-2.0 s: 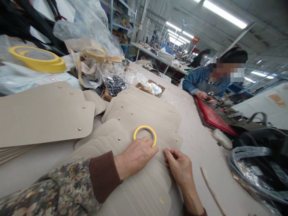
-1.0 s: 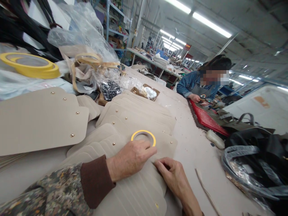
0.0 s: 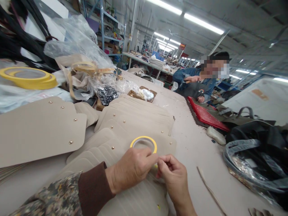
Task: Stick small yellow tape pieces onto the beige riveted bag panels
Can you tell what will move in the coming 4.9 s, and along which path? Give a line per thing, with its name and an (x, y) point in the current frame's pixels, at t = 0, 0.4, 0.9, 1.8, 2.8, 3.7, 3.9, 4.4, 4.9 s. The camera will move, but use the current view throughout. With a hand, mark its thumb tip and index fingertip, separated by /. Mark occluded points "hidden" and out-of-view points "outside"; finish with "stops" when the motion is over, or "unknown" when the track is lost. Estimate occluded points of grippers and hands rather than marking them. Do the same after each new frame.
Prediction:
thin yellow tape roll: (144, 147) (139, 141) (140, 145) (145, 146) (141, 146) (135, 140) (136, 141) (135, 140) (142, 139)
left hand: (152, 162)/(151, 168) (145, 154)/(145, 157) (148, 156)/(148, 159) (152, 158)/(158, 157) (150, 156)/(150, 163) (140, 153)/(142, 156) (140, 153)/(142, 156) (142, 150)/(143, 154) (147, 151)/(152, 151)
right hand: (159, 159)/(159, 163) (169, 158)/(170, 165) (165, 160)/(166, 162) (165, 164)/(162, 167) (157, 159)/(154, 162) (164, 155)/(165, 159) (163, 154)/(163, 157) (164, 156)/(163, 159) (163, 158)/(161, 155)

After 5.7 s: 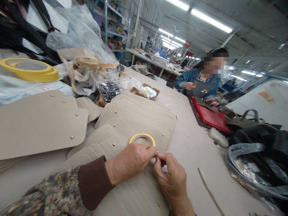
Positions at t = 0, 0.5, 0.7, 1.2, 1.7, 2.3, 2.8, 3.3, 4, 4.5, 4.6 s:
thin yellow tape roll: (142, 145) (139, 136) (139, 136) (139, 137) (139, 139) (143, 141) (142, 141) (143, 140) (139, 136) stops
left hand: (150, 156)/(151, 159) (146, 149)/(146, 151) (145, 150)/(145, 152) (144, 149)/(146, 151) (148, 150)/(147, 152) (152, 154)/(160, 142) (149, 150)/(151, 154) (151, 149)/(151, 153) (145, 150)/(144, 153) stops
right hand: (160, 158)/(156, 158) (160, 150)/(158, 153) (157, 150)/(157, 153) (160, 150)/(163, 153) (156, 153)/(155, 156) (159, 155)/(154, 151) (157, 152)/(155, 152) (158, 145)/(158, 150) (161, 146)/(161, 148) (158, 145)/(159, 147) (160, 146)/(162, 144)

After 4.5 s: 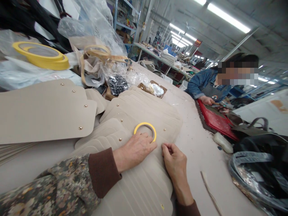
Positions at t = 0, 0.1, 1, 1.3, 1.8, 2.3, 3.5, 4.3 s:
thin yellow tape roll: (145, 134) (145, 134) (145, 132) (149, 138) (149, 138) (149, 139) (144, 132) (144, 133)
left hand: (150, 147)/(149, 150) (150, 147)/(149, 150) (151, 144)/(151, 147) (156, 149)/(163, 145) (155, 150)/(158, 151) (156, 147)/(155, 151) (150, 146)/(150, 147) (150, 144)/(150, 147)
right hand: (164, 145)/(164, 146) (165, 145)/(167, 144) (162, 158)/(159, 162) (166, 152)/(162, 148) (164, 153)/(159, 152) (164, 145)/(164, 151) (161, 143)/(162, 142) (162, 147)/(158, 147)

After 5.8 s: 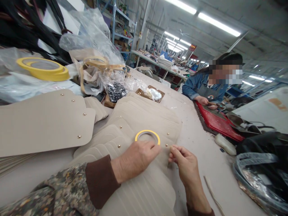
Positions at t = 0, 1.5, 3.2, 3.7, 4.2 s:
thin yellow tape roll: (148, 141) (141, 135) hidden hidden (144, 135)
left hand: (154, 153)/(154, 156) (143, 149)/(148, 151) unknown
right hand: (169, 146)/(169, 149) (163, 152)/(161, 156) unknown

